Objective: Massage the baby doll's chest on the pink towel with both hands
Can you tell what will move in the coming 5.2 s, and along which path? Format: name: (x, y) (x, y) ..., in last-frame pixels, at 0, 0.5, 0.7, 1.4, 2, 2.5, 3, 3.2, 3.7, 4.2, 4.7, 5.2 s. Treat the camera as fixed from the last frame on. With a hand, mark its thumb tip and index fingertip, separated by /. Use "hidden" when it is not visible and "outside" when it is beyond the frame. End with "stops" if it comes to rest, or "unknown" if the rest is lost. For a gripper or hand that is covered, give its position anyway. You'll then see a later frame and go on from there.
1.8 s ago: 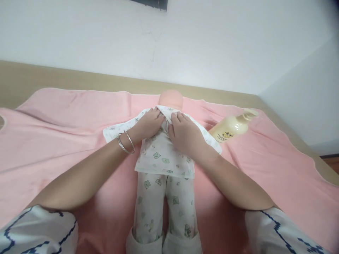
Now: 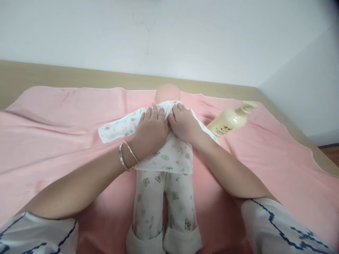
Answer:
left hand: (166, 121)/(161, 110) (161, 118)/(159, 123) (163, 116)/(162, 117) (165, 121)/(165, 113) (161, 113)/(162, 120) (164, 117)/(165, 121) (164, 122)/(161, 130) (161, 120)/(159, 128) (162, 115)/(163, 116) (163, 111)/(163, 106) (162, 113)/(164, 111) (163, 115)/(163, 113)
right hand: (173, 114)/(171, 111) (167, 124)/(169, 111) (169, 119)/(169, 109) (172, 115)/(172, 107) (170, 122)/(168, 113) (172, 114)/(173, 107) (174, 115)/(173, 117) (170, 118)/(174, 107) (169, 122)/(169, 109) (169, 116)/(169, 105) (169, 115)/(171, 104) (169, 119)/(169, 109)

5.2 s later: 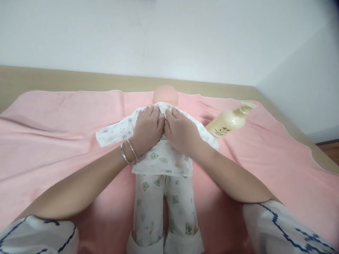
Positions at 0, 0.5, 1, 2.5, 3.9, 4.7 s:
left hand: (161, 117)/(161, 115) (161, 118)/(163, 120) (166, 125)/(164, 114) (161, 127)/(164, 128) (161, 119)/(160, 111) (158, 120)/(157, 126)
right hand: (167, 122)/(167, 112) (169, 123)/(171, 113) (175, 120)/(172, 117) (169, 120)/(172, 107) (168, 120)/(171, 108) (169, 121)/(173, 109)

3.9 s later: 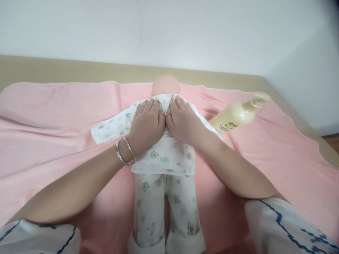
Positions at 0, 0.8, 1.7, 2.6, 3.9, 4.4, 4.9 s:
left hand: (161, 113)/(159, 104) (157, 115)/(156, 120) (160, 116)/(156, 103) (159, 119)/(161, 115) (159, 113)/(159, 103) stops
right hand: (168, 114)/(171, 100) (169, 115)/(174, 102) (170, 120)/(171, 104) (169, 111)/(174, 107) (169, 111)/(173, 99) stops

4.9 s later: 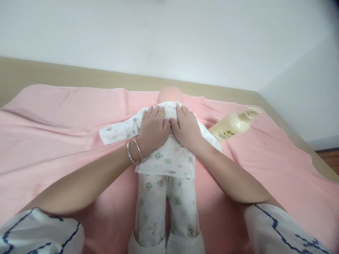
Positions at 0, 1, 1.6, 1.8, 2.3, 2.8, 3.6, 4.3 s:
left hand: (165, 119)/(164, 109) (163, 118)/(162, 122) (162, 119)/(162, 124) (161, 114)/(162, 122) (164, 115)/(163, 121) (164, 122)/(168, 126) (164, 115)/(165, 111) (165, 116)/(164, 113)
right hand: (173, 117)/(176, 106) (170, 130)/(173, 115) (173, 125)/(172, 111) (170, 128)/(169, 113) (170, 129)/(171, 114) (170, 124)/(174, 110) (172, 119)/(173, 106) (173, 119)/(174, 106)

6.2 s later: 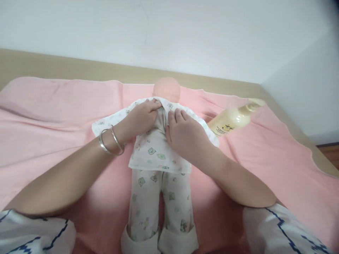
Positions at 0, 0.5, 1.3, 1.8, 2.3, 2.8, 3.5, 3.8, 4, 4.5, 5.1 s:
left hand: (155, 111)/(164, 115) (158, 119)/(165, 122) (157, 111)/(157, 116) (156, 108)/(157, 104) (152, 105)/(158, 112) (152, 106)/(158, 106) (152, 107)/(158, 107) stops
right hand: (168, 126)/(169, 111) (167, 115)/(172, 103) (166, 117)/(171, 104) (164, 112)/(166, 99) (170, 110)/(159, 91) (167, 115)/(159, 100) (162, 121)/(154, 112) stops

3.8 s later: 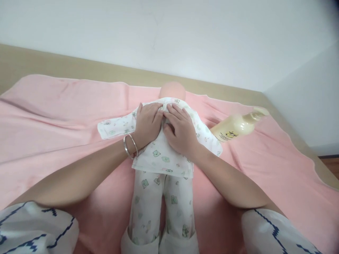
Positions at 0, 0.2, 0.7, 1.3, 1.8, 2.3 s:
left hand: (158, 110)/(164, 110) (157, 111)/(164, 110) (157, 111)/(164, 110) (158, 112)/(164, 110) (158, 112)/(164, 110) (250, 87)/(251, 100)
right hand: (167, 124)/(159, 114) (166, 124)/(159, 115) (166, 124)/(158, 115) (166, 123)/(158, 114) (165, 125)/(160, 116) (286, 73)/(283, 60)

